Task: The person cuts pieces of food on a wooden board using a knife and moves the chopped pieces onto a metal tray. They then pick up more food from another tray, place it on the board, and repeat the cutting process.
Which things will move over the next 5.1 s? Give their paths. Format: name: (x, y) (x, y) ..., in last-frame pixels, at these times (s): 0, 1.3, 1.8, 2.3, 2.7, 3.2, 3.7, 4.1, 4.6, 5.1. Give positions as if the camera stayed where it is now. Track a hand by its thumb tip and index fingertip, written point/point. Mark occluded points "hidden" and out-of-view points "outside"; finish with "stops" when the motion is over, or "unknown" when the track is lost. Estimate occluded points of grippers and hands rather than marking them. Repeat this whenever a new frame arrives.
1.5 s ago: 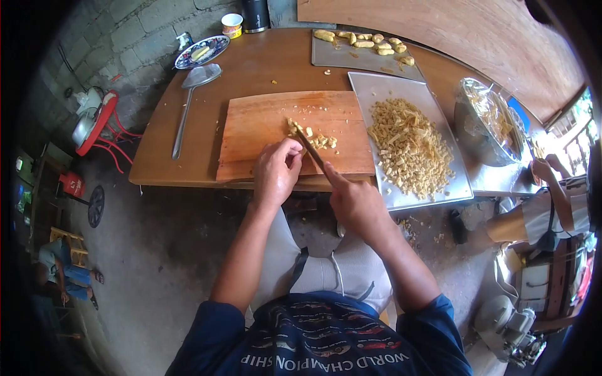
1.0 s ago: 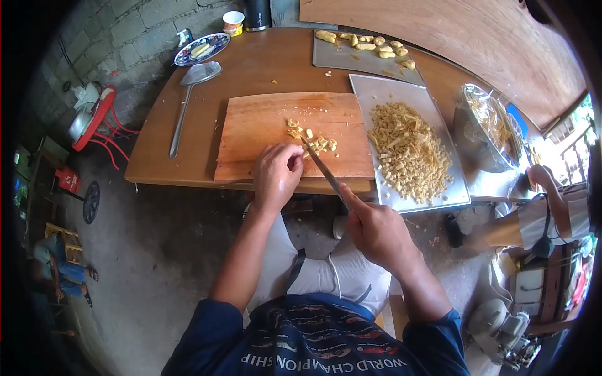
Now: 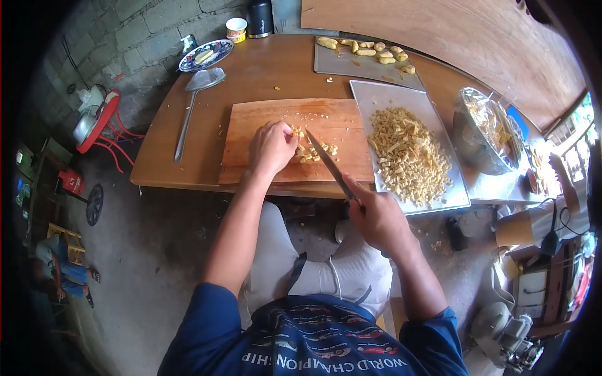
kitchen knife with black handle: (337, 175) (334, 175) (323, 176) (314, 166) (341, 181) (371, 181) (345, 188) (385, 170) (455, 163) (458, 173)
handful of diced banana pieces: (313, 149) (313, 149) (313, 149) (313, 149) (318, 152) (318, 148) (323, 145) (367, 119) (413, 105) hidden
left hand: (290, 135)/(286, 133) (285, 131)/(284, 129) (283, 146)/(284, 142) (285, 150)/(284, 146) (292, 146)/(302, 141) (318, 155)/(308, 130) (327, 144)/(322, 140) (368, 116)/(358, 118) (412, 108)/(415, 107) (422, 103)/(414, 100)
right hand: (355, 205)/(347, 175) (351, 200)/(340, 172) (343, 200)/(330, 173) (342, 192)/(323, 166) (369, 210)/(349, 184) (383, 204)/(382, 182) (358, 200)/(349, 180) (397, 182)/(387, 164) (460, 182)/(457, 159) (461, 192)/(462, 168)

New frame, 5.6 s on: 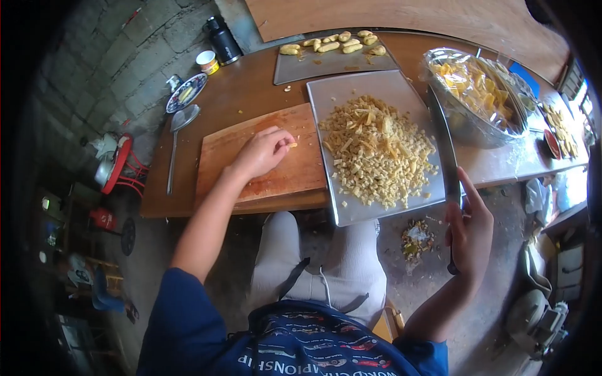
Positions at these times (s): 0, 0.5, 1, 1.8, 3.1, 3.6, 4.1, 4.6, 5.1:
kitchen knife with black handle: (450, 177) (445, 177) (436, 176) (443, 176) (433, 242) (436, 237) (429, 238) (421, 238) (417, 241)
peeled banana: (352, 48) (352, 48) (352, 48) (352, 48) (353, 47) (316, 61) (244, 171) (244, 174) (244, 176)
left hand: (287, 149)/(289, 142) (332, 117)/(332, 112) (250, 160)/(248, 148) (313, 129)/(319, 121) (353, 54)/(344, 48) (303, 69)/(301, 64) (252, 189)/(233, 189) (267, 169)/(267, 146) (241, 182)/(247, 156)
right hand: (451, 208)/(457, 175) (448, 214)/(455, 179) (441, 208)/(447, 172) (448, 210)/(457, 176) (438, 262)/(423, 259) (437, 260)/(426, 256) (430, 265)/(417, 256) (420, 266)/(410, 257) (419, 268)/(408, 260)

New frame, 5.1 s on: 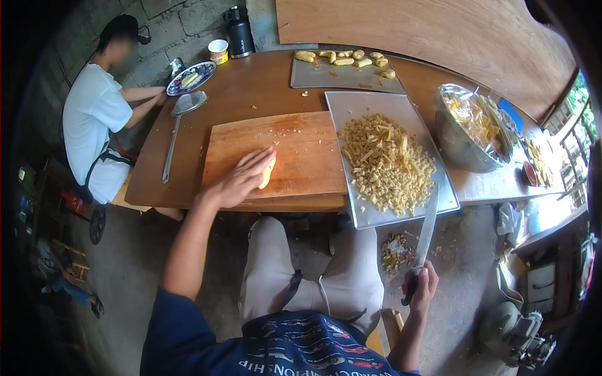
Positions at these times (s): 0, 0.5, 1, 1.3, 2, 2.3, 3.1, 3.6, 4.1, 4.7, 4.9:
kitchen knife with black handle: (423, 244) (410, 237) (306, 186) (300, 183) (302, 188) (300, 186) (303, 194) (303, 192) (302, 181) (296, 186) (293, 169)
peeled banana: (266, 172) (279, 165) (283, 170) (282, 166) (290, 160) (290, 159) (286, 165) (285, 167) (285, 175) (282, 172) (281, 172)
left hand: (261, 178)/(269, 152) (285, 175)/(275, 153) (291, 179)/(282, 158) (292, 180)/(283, 160) (295, 182)/(287, 164) (294, 183)/(286, 164) (293, 180)/(286, 164) (293, 180)/(285, 165) (291, 182)/(284, 165) stops
right hand: (426, 267)/(413, 262) (402, 271)/(400, 260) (315, 222)/(318, 185) (310, 227)/(312, 188) (310, 244)/(310, 198) (310, 240)/(307, 195) (315, 245)/(311, 202) (316, 238)/(312, 202) (313, 218)/(314, 183) (308, 227)/(308, 190) (302, 204)/(303, 172)

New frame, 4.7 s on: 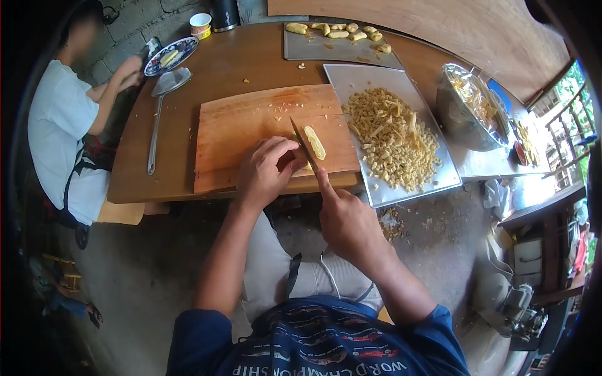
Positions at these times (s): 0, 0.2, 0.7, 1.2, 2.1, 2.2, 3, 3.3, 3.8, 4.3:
kitchen knife with black handle: (313, 166) (305, 148) (306, 152) (306, 150) (315, 173) (315, 173) (311, 172) (303, 155) (295, 184) (347, 177)
left hand: (302, 160)/(294, 146) (299, 160)/(294, 147) (299, 158)/(295, 144) (301, 159)/(295, 147) (298, 155)/(292, 147) (297, 156)/(292, 147) (294, 154)/(290, 149) (295, 156)/(290, 151) (284, 159)/(279, 155) (312, 157)/(300, 131)
right hand: (329, 211)/(326, 170) (318, 186)/(315, 150) (318, 197)/(314, 159) (318, 192)/(314, 154) (332, 215)/(327, 174) (332, 217)/(327, 176) (330, 214)/(321, 172) (320, 196)/(312, 157) (307, 205)/(297, 172) (361, 206)/(356, 168)

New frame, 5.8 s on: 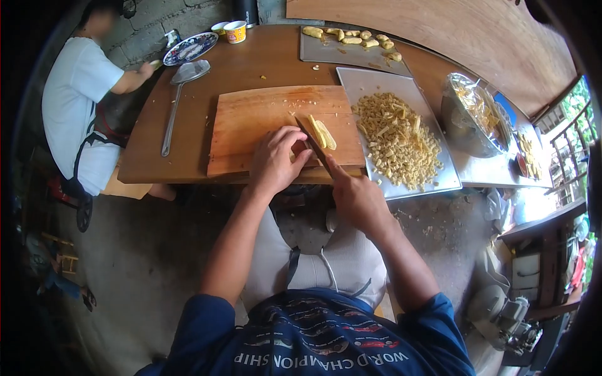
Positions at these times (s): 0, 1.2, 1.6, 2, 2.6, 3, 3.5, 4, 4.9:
kitchen knife with black handle: (325, 162) (336, 163) (349, 164) (359, 168) (363, 170) (343, 170) (319, 171) (316, 175) (311, 176)
peeled banana: (311, 139) (311, 139) (313, 136) (315, 137) (300, 125) (270, 104) (270, 138) (271, 140) (274, 142)
left hand: (306, 152)/(302, 138) (314, 153)/(305, 130) (317, 152)/(307, 125) (319, 148)/(310, 126) (294, 131)/(292, 117) (263, 110)/(259, 104) (262, 141)/(262, 130) (269, 142)/(266, 132) (273, 147)/(272, 138)
right hand: (338, 189)/(332, 155) (350, 187)/(344, 156) (363, 188)/(358, 156) (375, 196)/(370, 165) (378, 201)/(375, 170) (363, 204)/(357, 170) (336, 195)/(329, 164) (333, 201)/(325, 169) (331, 205)/(321, 172)

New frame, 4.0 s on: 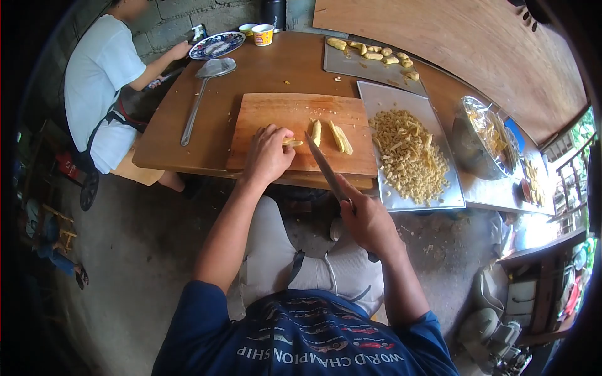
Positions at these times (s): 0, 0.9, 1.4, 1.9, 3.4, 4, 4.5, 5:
kitchen knife with black handle: (332, 180) (328, 180) (311, 157) (322, 171) (307, 155) (312, 168) (311, 155) (307, 160)
left hand: (290, 145)/(288, 135) (293, 149)/(293, 141) (292, 149)/(292, 140) (291, 148)/(292, 142) (292, 151)/(294, 144) (290, 153)/(290, 147) stops
right hand: (346, 206)/(341, 174) (344, 209)/(337, 177) (327, 186)/(319, 156) (341, 203)/(334, 171) (320, 181)/(315, 152) (327, 200)/(322, 166) (325, 182)/(321, 151) (323, 194)/(316, 161)

